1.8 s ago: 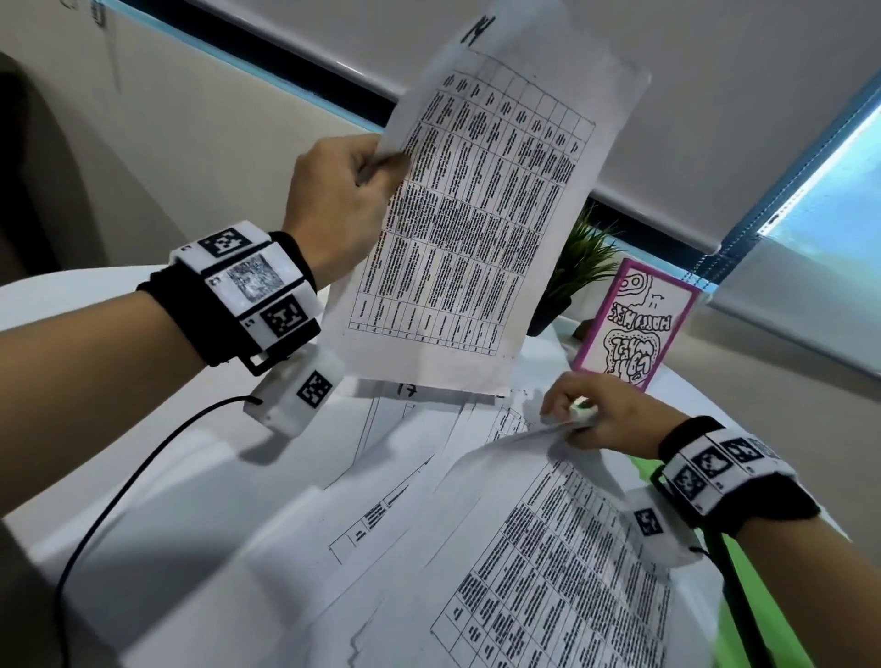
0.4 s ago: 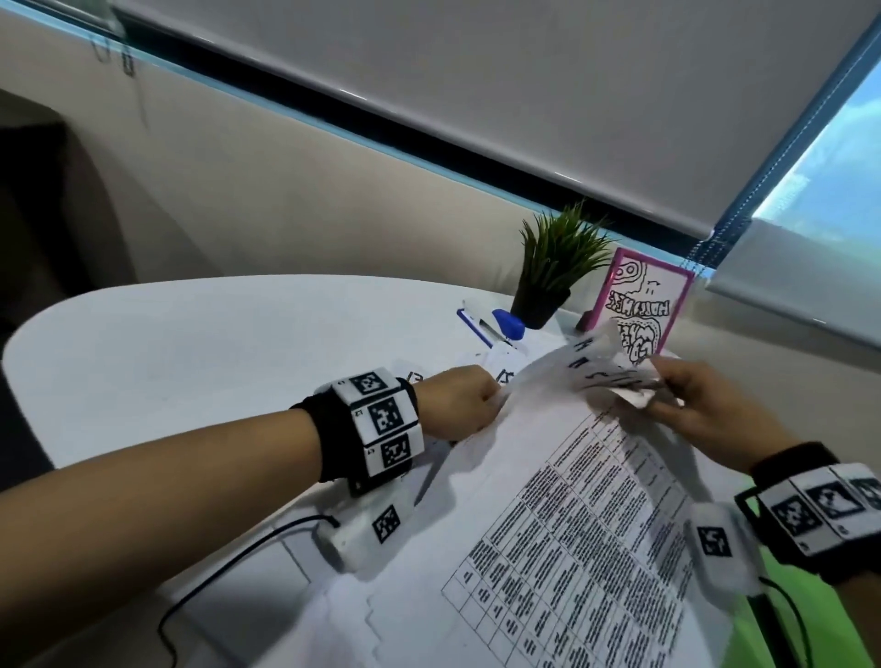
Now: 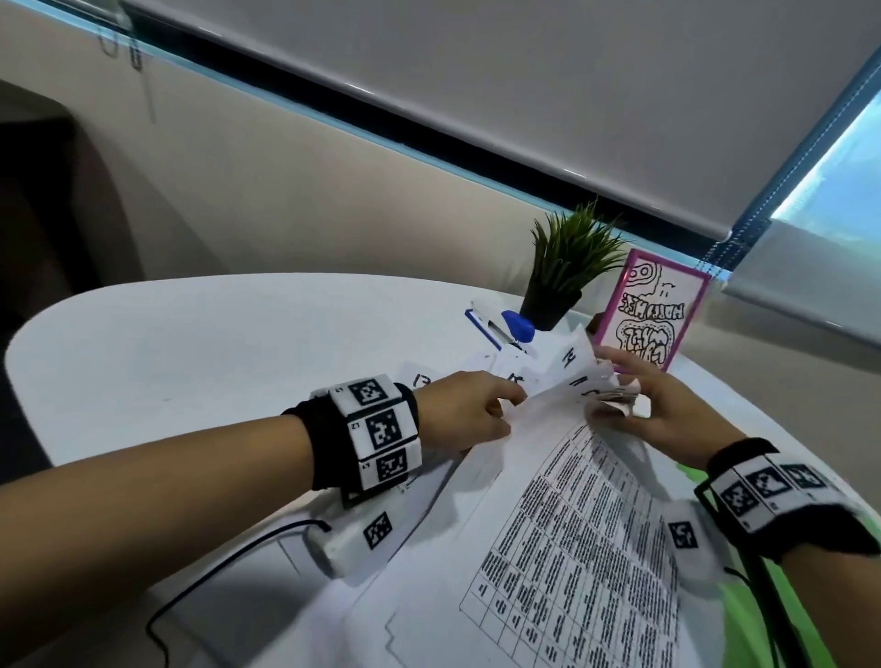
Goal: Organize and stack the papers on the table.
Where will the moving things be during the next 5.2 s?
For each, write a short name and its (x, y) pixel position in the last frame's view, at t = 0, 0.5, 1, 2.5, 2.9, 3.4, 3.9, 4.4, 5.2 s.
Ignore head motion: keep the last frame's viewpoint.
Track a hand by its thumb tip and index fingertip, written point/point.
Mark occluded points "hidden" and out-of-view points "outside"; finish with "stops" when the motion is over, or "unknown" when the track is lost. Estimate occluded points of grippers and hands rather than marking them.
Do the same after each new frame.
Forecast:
printed sheet numbered 17: (420, 379) hidden hidden (385, 462) (391, 448) (402, 440) (403, 439) (397, 451) (446, 208)
left hand: (511, 422)/(523, 403) (490, 388)/(484, 397) (538, 427)/(536, 424) (417, 375)/(410, 361) (448, 348)/(422, 351) (468, 359)/(435, 344) (452, 349)/(422, 347) (408, 350)/(403, 361) (393, 26)/(391, 50)
right hand: (593, 420)/(581, 367) (625, 445)/(615, 379) (610, 437)/(626, 441) (620, 452)/(623, 441) (619, 451)/(622, 444) (615, 448)/(618, 446) (614, 449)/(620, 446) (610, 448)/(617, 446) (624, 451)/(610, 444)

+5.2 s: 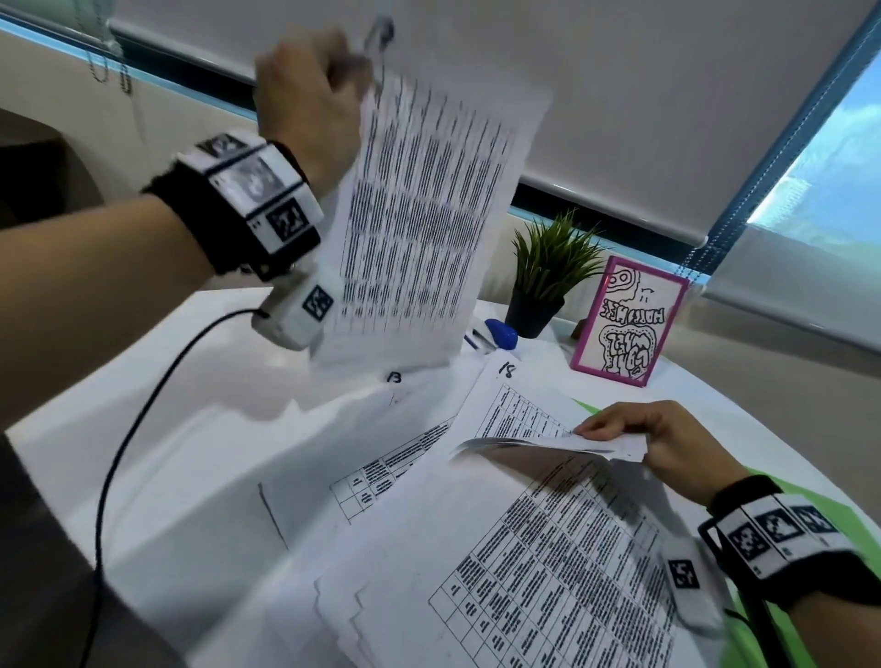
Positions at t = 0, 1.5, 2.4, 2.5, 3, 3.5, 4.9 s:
printed sheet numbered 14: hidden hidden hidden hidden (552, 386) (515, 408) (515, 408)
printed sheet numbered 17: (420, 220) (541, 361) (563, 349) (568, 352) (543, 354) hidden hidden
printed sheet numbered 13: (379, 455) hidden hidden hidden hidden (399, 447) hidden
left hand: (364, 52)/(364, 74) (519, 388)/(490, 405) (534, 396)/(513, 399) (534, 400)/(510, 406) (511, 406)/(498, 405) (421, 353)/(415, 359) unknown
right hand: (605, 453)/(590, 446) (567, 409)/(574, 376) (579, 432)/(590, 385) (585, 428)/(598, 402) (590, 445)/(587, 423) (606, 458)/(588, 450) unknown

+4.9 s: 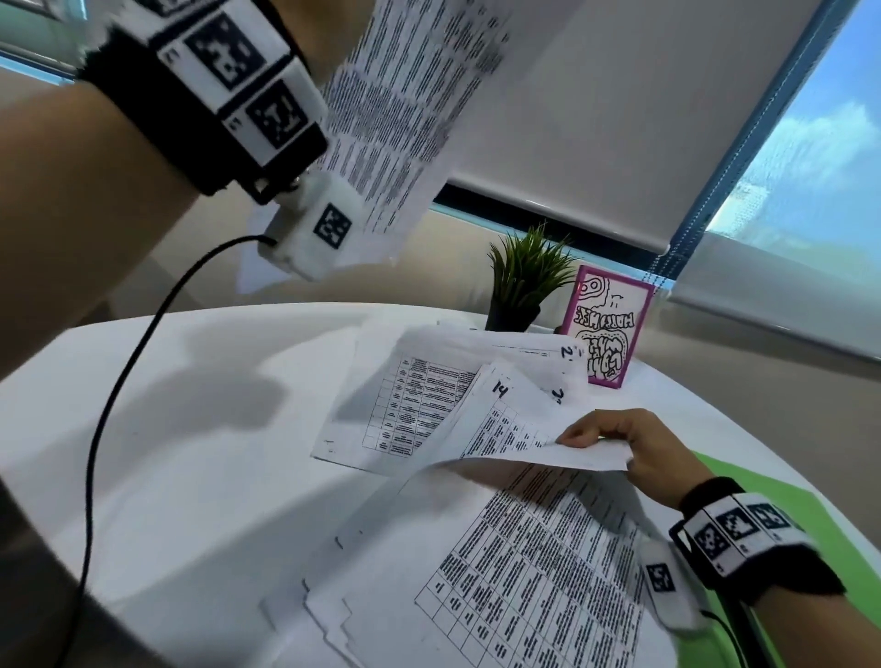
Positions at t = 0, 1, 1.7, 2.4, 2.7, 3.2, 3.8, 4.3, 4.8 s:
stack of printed papers: hidden (521, 573) (525, 538) (535, 542) (535, 542) (459, 533) (443, 420) (471, 325) (594, 174)
printed sheet numbered 13: hidden (517, 354) (538, 389) hidden hidden hidden hidden hidden hidden
small bunch of printed sheets: (420, 399) (420, 399) (420, 399) (415, 419) (366, 490) hidden hidden hidden hidden

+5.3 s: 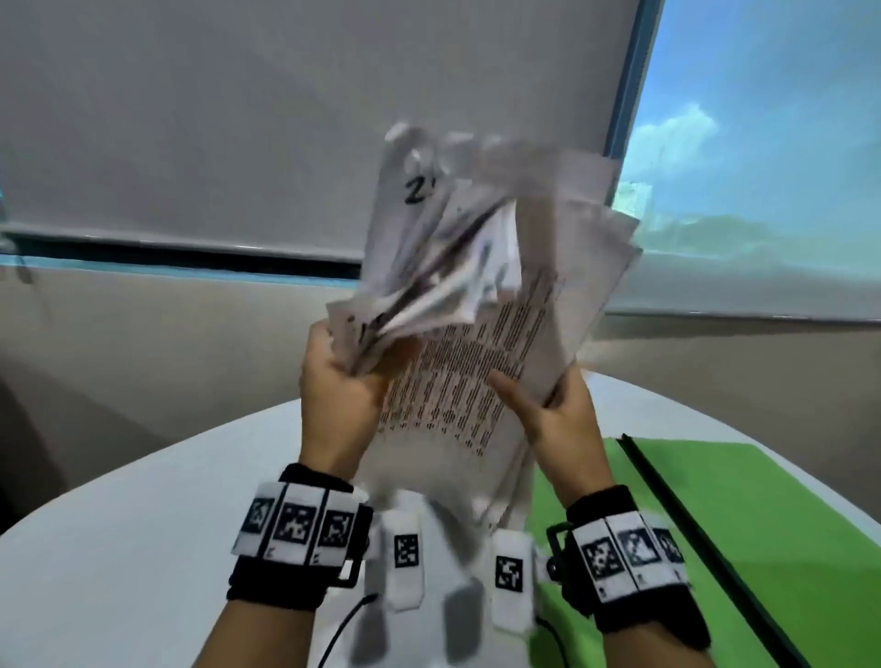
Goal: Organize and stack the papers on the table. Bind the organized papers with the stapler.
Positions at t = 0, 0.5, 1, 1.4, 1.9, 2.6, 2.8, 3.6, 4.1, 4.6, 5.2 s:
stack of printed papers: (461, 351) (451, 367) (448, 379) (454, 390) (445, 316) (437, 415) (441, 413) (492, 412) (458, 542) (449, 507) (447, 514)
left hand: (413, 339)/(371, 315) (380, 310)/(348, 295) (369, 324)/(384, 356) (398, 320)/(394, 311) (335, 335)/(340, 321) (345, 377)/(339, 362) (372, 385)/(348, 354) (363, 273)/(358, 290) (388, 428)/(383, 422) (376, 406)/(384, 410) (391, 412)/(398, 411)
right hand: (488, 370)/(523, 340) (499, 365)/(538, 320) (495, 372)/(504, 343) (491, 401)/(520, 360) (538, 378)/(533, 365) (527, 372)/(570, 322) (479, 361)/(508, 283) (535, 323)/(521, 311) (459, 429)/(463, 404) (407, 426)/(406, 413) (411, 437)/(417, 424)

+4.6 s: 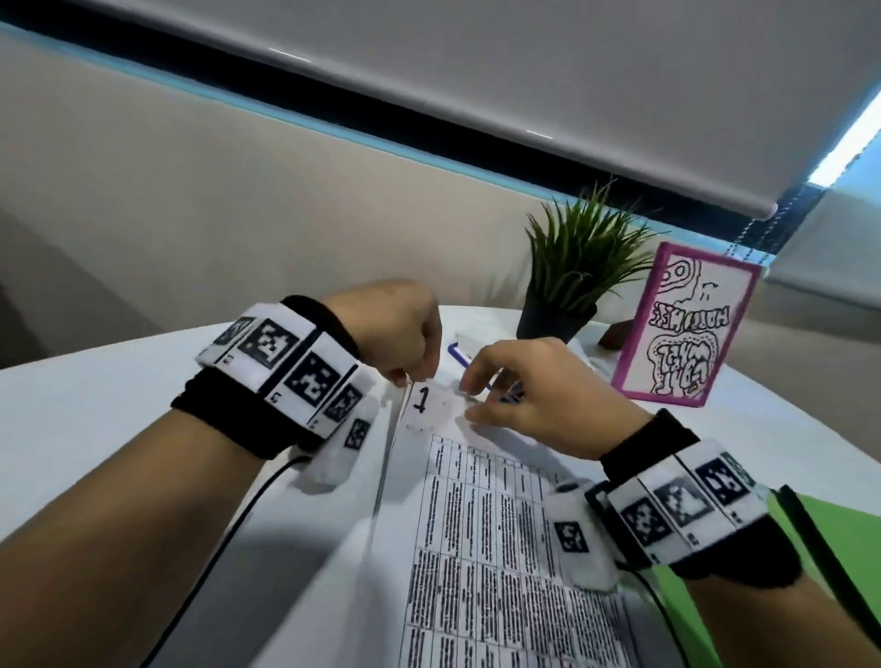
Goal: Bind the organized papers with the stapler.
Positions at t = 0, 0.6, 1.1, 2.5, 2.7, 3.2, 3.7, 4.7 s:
left hand: (416, 364)/(427, 374) (440, 384)/(452, 385) (468, 425)/(452, 413) (440, 406)/(435, 398) (458, 420)/(436, 392) (436, 376)/(441, 358) (484, 378)/(466, 383) (466, 379)/(445, 381)
right hand: (462, 414)/(464, 389) (464, 433)/(478, 413) (477, 411)/(483, 413) (502, 439)/(494, 438) (496, 444)/(496, 441) (487, 430)/(470, 418) (495, 426)/(483, 380) (510, 428)/(503, 407)

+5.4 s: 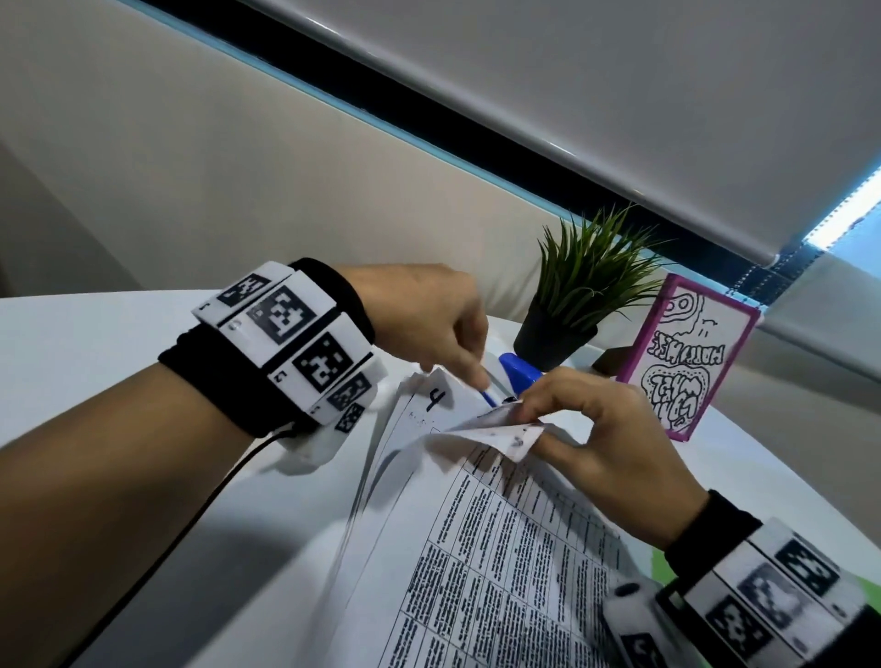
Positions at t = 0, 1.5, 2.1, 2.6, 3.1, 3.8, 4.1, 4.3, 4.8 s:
stack of printed papers: (489, 565) (489, 593) (489, 598) (501, 588) (495, 579) (497, 575) stops
left hand: (491, 383)/(468, 373) (478, 364)/(457, 377) (492, 394)/(486, 399) (471, 378)/(445, 375) (436, 394)/(422, 384) (434, 393)/(422, 394) (436, 393)/(424, 377) (459, 404)/(447, 389) (441, 385)/(431, 393)
right hand: (514, 435)/(516, 423) (524, 464)/(524, 457) (518, 456)/(521, 449) (547, 452)/(537, 447) (542, 466)/(545, 404) (546, 465)/(537, 438) (538, 474)/(535, 468) (536, 463)/(540, 462) (538, 472)/(537, 415)

